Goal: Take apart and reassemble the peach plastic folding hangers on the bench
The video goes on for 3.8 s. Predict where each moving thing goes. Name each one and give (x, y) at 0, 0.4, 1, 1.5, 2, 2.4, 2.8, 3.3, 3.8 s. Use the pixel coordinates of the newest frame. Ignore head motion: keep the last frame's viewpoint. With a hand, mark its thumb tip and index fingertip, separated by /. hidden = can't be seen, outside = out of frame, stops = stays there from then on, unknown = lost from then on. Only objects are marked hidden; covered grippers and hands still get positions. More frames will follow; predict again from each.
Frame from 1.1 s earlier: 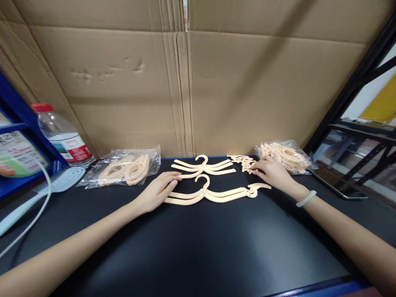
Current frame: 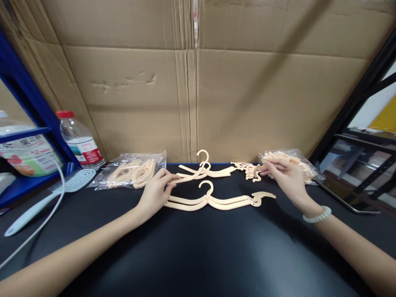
peach folding hanger: (201, 171) (205, 165) (208, 172) (208, 173) (207, 174) (208, 176) (209, 176) (213, 181) (209, 174)
peach hanger end clip: (261, 169) (259, 170) (254, 168) (254, 169) (253, 173) (252, 174) (253, 173) stops
left hand: (175, 180)/(181, 179) (175, 181)/(178, 180) (180, 185)/(184, 183) (179, 186)/(184, 184) (179, 185)/(184, 184) stops
right hand: (265, 162)/(263, 162) (261, 165)/(258, 166) (252, 175)/(253, 171) (250, 178)/(252, 177) (249, 178)/(250, 181) (248, 179)/(252, 182) (248, 179)/(252, 182) (246, 181)/(251, 179) (251, 174)/(250, 178)

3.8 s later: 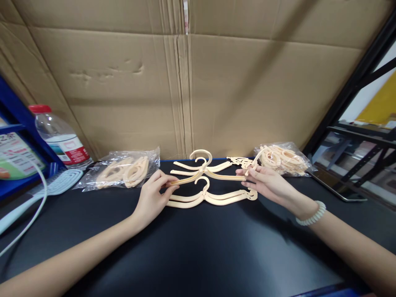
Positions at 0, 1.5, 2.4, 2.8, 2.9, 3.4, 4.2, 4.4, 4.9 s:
peach folding hanger: (204, 171) (202, 182) (205, 204) (204, 202) (206, 198) (207, 190) stops
peach hanger end clip: (251, 167) (253, 169) (257, 200) (261, 199) (261, 197) (259, 189) (260, 194) stops
left hand: (177, 184)/(179, 182) (159, 195)/(166, 199) (166, 211)/(171, 209) (196, 230)/(197, 198) (197, 227)/(196, 197) (187, 201)/(194, 189) (186, 206)/(197, 197) (188, 207)/(197, 205) (189, 209)/(197, 211)
right hand: (247, 169)/(246, 172) (255, 167)/(252, 169) (249, 189)/(249, 189) (224, 224)/(217, 193) (225, 219)/(218, 191) (223, 197)/(216, 187) (221, 213)/(213, 202) (221, 224)/(213, 220) (223, 221)/(215, 223)

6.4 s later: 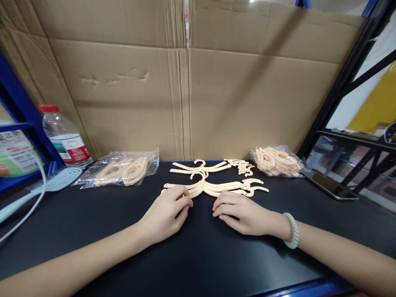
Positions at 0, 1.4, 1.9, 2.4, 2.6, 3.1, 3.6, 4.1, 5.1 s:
peach folding hanger: (202, 169) (202, 170) (200, 169) (195, 157) (192, 148) (195, 163) (203, 175) (203, 175) (203, 171)
peach hanger end clip: hidden (241, 164) (240, 163) (248, 158) (253, 156) (245, 157) (245, 168) (247, 170) (248, 172)
left hand: (186, 204)/(192, 208) (175, 173)/(180, 172) (173, 173)/(175, 175) (167, 169)/(170, 169) (166, 167)/(170, 165) (176, 186)/(180, 185) (174, 189)/(179, 189) stops
right hand: (222, 217)/(215, 220) (247, 167)/(234, 166) (243, 166)/(236, 166) unknown

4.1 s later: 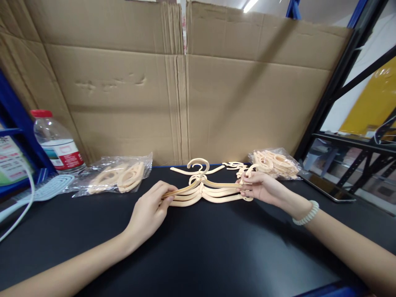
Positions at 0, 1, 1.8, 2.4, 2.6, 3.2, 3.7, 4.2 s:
peach folding hanger: (202, 180) (201, 176) (197, 176) (201, 203) stops
peach hanger end clip: (247, 174) (247, 176) (249, 173) (252, 197) (253, 198) (253, 200) (250, 193) (250, 193)
left hand: (172, 195)/(176, 195) (170, 195)/(176, 194) (166, 189)/(167, 191) (168, 205)/(167, 211) (169, 205)/(166, 212) (168, 206)/(165, 211) (166, 206)/(166, 209) (183, 224)/(185, 229)
right hand: (243, 180)/(246, 179) (236, 185)/(244, 183) (250, 169)/(246, 169) (255, 196)/(255, 194) (255, 198)/(255, 195) (257, 199)/(261, 199) (252, 190)/(253, 190) (228, 220)/(231, 221)

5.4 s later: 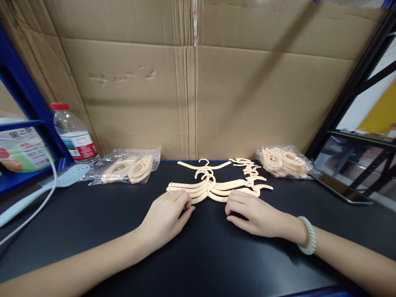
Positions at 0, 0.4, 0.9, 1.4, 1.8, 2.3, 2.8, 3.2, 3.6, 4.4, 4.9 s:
peach folding hanger: (206, 166) (206, 166) (206, 166) (206, 166) (206, 166) (206, 166) (206, 166) (206, 166) (206, 166) (207, 166) (206, 156)
left hand: (189, 206)/(187, 211) (188, 206)/(188, 210) (187, 208)/(190, 218) (189, 215)/(193, 222) (186, 217)/(186, 226) (189, 220)/(188, 225) (197, 215)/(188, 222) (192, 212)/(184, 226) (186, 181)/(186, 182) (192, 166)/(193, 167) (190, 157)/(189, 159)
right hand: (230, 217)/(230, 220) (232, 216)/(229, 221) (234, 221)/(233, 229) (231, 223)/(229, 228) (231, 223)/(230, 227) (231, 222)/(230, 226) (232, 223)/(229, 226) (232, 222)/(229, 225) (238, 196)/(233, 199) (255, 171)/(253, 174) (258, 162)/(255, 165)

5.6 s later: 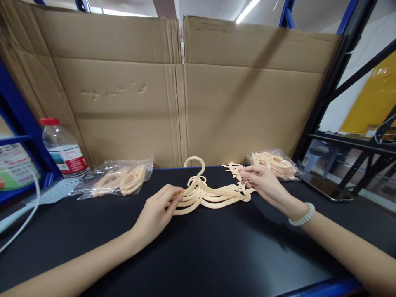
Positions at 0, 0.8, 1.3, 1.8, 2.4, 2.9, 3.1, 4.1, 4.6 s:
peach folding hanger: (197, 179) (194, 179) (198, 182) (198, 185) (195, 180) (191, 174) (191, 174) (199, 209) (199, 208)
peach hanger end clip: (240, 177) (241, 176) (237, 179) (238, 179) (241, 179) (241, 174) (242, 173) (248, 199) hidden
left hand: (179, 197)/(184, 195) (179, 197)/(182, 194) (179, 197)/(183, 194) (178, 197)/(183, 195) (178, 196)/(182, 194) (177, 196)/(182, 190) (177, 196)/(181, 190) (172, 217)/(176, 220) (193, 237)/(200, 206)
right hand: (240, 172)/(239, 172) (238, 181)/(241, 183) (235, 185)/(237, 188) (232, 186)/(239, 188) (231, 186)/(239, 186) (234, 179)/(239, 181) (235, 179)/(236, 175) (250, 198)/(251, 196) (235, 198)/(225, 184)

